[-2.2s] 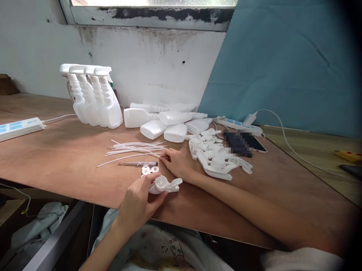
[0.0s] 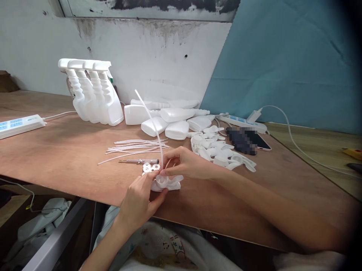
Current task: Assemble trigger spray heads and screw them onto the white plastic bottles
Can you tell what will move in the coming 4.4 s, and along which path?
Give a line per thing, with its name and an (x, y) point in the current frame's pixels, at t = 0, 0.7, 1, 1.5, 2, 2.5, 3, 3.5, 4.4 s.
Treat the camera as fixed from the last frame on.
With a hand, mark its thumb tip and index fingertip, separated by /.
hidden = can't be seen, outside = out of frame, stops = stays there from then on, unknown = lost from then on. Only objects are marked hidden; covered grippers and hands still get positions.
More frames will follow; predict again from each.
white trigger spray head: (166, 183) (165, 183) (164, 184) (162, 184) (164, 184) (164, 181) (141, 113) (118, 116) (119, 120)
thin white dip tube: (154, 125) (171, 116) (157, 116) (141, 139) (159, 129) (158, 119) (195, 62) (137, 77) (152, 106)
white plastic bottle: (178, 114) (178, 114) (178, 114) (178, 114) (178, 114) (178, 114) (177, 115) (176, 116) (241, 53)
left hand: (163, 188)/(161, 173) (163, 188)/(162, 171) (164, 188)/(161, 172) (165, 188)/(162, 176) (164, 189)/(161, 174) (164, 189)/(159, 169) (128, 102)/(130, 103) (112, 112)/(116, 114) (111, 112)/(115, 119)
right hand: (161, 175)/(163, 174) (166, 173)/(162, 177) (170, 172)/(164, 179) (167, 174)/(164, 184) (162, 176)/(164, 181) (158, 169)/(162, 173) (158, 100)/(155, 102) (170, 123)/(162, 111) (268, 46)/(276, 32)

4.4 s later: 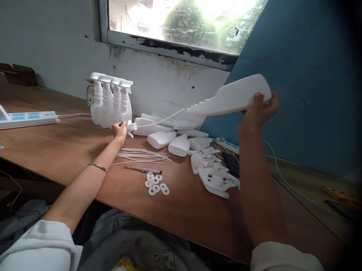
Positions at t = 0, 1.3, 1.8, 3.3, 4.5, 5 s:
white trigger spray head: (130, 128) (140, 134) (138, 140) (136, 139) (133, 139) (132, 143)
white plastic bottle: (238, 96) (185, 135) (182, 163) (173, 160) (167, 157) (164, 172)
left hand: (124, 121)/(126, 127) (143, 124)/(145, 131) (149, 136)/(145, 139) (147, 135)/(145, 136) (142, 134)/(139, 137) (144, 139)/(141, 142)
right hand: (257, 97)/(263, 89) (201, 148)/(220, 138) (188, 180)/(214, 164) (184, 178)/(196, 173) (188, 185)/(180, 183) (183, 185)/(181, 188)

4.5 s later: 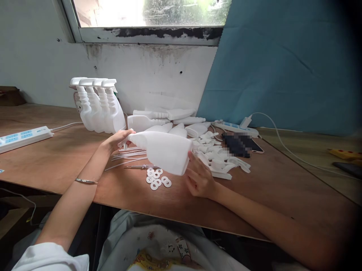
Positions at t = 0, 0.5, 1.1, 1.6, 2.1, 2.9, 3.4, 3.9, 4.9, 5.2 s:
white trigger spray head: (127, 139) (127, 143) (127, 133) (126, 130) (126, 129) (127, 134) (128, 136) (130, 145) (127, 121) (135, 101)
white plastic bottle: (164, 151) (163, 166) (162, 156) (166, 154) (166, 154) (166, 154) (164, 156) (166, 167) (169, 155) (171, 153)
left hand: (135, 133)/(133, 137) (138, 137)/(136, 141) (136, 131)/(133, 132) (136, 129)/(131, 128) (135, 128)/(129, 126) (134, 127)/(133, 131) (136, 130)/(134, 134) (140, 139)/(138, 144) (122, 117)/(136, 118) (148, 111)/(160, 114)
right hand: (187, 174)/(179, 174) (183, 175)/(181, 178) (179, 174)/(184, 173) (182, 166)/(189, 169) (184, 163)/(190, 164) (179, 168)/(185, 153) (183, 170)/(178, 166) (173, 188)/(172, 192) (186, 171)/(184, 174) (184, 177)/(182, 181)

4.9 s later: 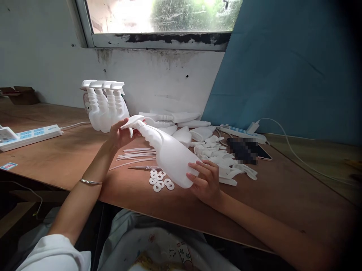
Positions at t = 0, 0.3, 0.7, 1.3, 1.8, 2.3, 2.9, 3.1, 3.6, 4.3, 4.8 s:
white trigger spray head: (134, 123) (144, 103) (155, 94) (170, 103) (185, 94) (170, 88) (173, 96) (171, 95) (169, 103) (198, 108) (197, 109)
white plastic bottle: (174, 157) (177, 155) (183, 159) (176, 176) (183, 178) (167, 186) (171, 171) (177, 158) (187, 159) (188, 163) (188, 164)
left hand: (129, 118)/(142, 119) (155, 113)/(166, 116) (177, 114)/(178, 117) (171, 109)/(180, 122) (178, 116)/(192, 115) (150, 99)/(186, 109) (176, 107)/(180, 117) (179, 106)/(176, 115) (188, 123)/(167, 116) (202, 137)/(197, 123) (209, 135)/(199, 128)
right hand: (190, 174)/(188, 177) (187, 180)/(185, 184) (179, 189)/(180, 194) (182, 203)/(183, 199) (170, 221)/(170, 219) (173, 222)/(178, 198) (176, 201)/(174, 176) (176, 185)/(187, 169) (181, 176)/(198, 170) (176, 182)/(188, 158) (176, 182)/(188, 158)

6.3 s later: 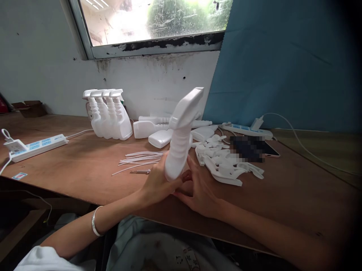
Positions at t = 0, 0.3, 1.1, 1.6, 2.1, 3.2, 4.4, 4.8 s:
white trigger spray head: (187, 108) (96, 75) (70, 99) (72, 98) (75, 99) stops
white plastic bottle: (178, 153) (122, 130) (85, 130) (86, 127) (89, 130) stops
white trigger spray head: hidden hidden hidden hidden hidden (195, 158) (172, 177) (171, 179)
small metal screwdriver: (145, 172) (145, 172) (145, 172) (145, 172) (145, 172) (159, 170) (150, 166) (150, 166)
left hand: (184, 177)/(178, 155) (130, 148)/(117, 138) (89, 138)/(84, 136) (91, 139)/(88, 136) (87, 160)/(80, 157) (156, 179)/(157, 180) (161, 182)/(174, 174) (163, 183)/(169, 179)
right hand: (176, 190)/(187, 156) (178, 188)/(181, 161) (179, 191)/(169, 184) (179, 192)/(172, 191) (177, 188)/(173, 188) (189, 169)/(188, 171) (182, 181)/(172, 174) (179, 185)/(172, 179)

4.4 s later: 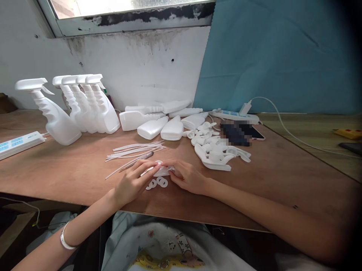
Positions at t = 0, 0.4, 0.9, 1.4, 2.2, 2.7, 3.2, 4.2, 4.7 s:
thin white dip tube: (128, 163) (128, 163) (128, 163) (128, 163) (128, 163) (128, 163) (128, 163) (135, 156) (138, 153)
left hand: (151, 175)/(164, 167) (152, 176)/(159, 172) (155, 178)/(160, 174) (156, 178)/(162, 174) (157, 179)/(162, 177) (156, 177)/(162, 176) (158, 178)/(161, 173) unknown
right hand: (172, 172)/(162, 167) (170, 176)/(162, 172) (167, 177)/(162, 175) (167, 179)/(162, 178) (165, 180)/(159, 177) (165, 179)/(159, 176) (164, 178)/(163, 172) (164, 178)/(163, 167) (164, 178)/(163, 167)

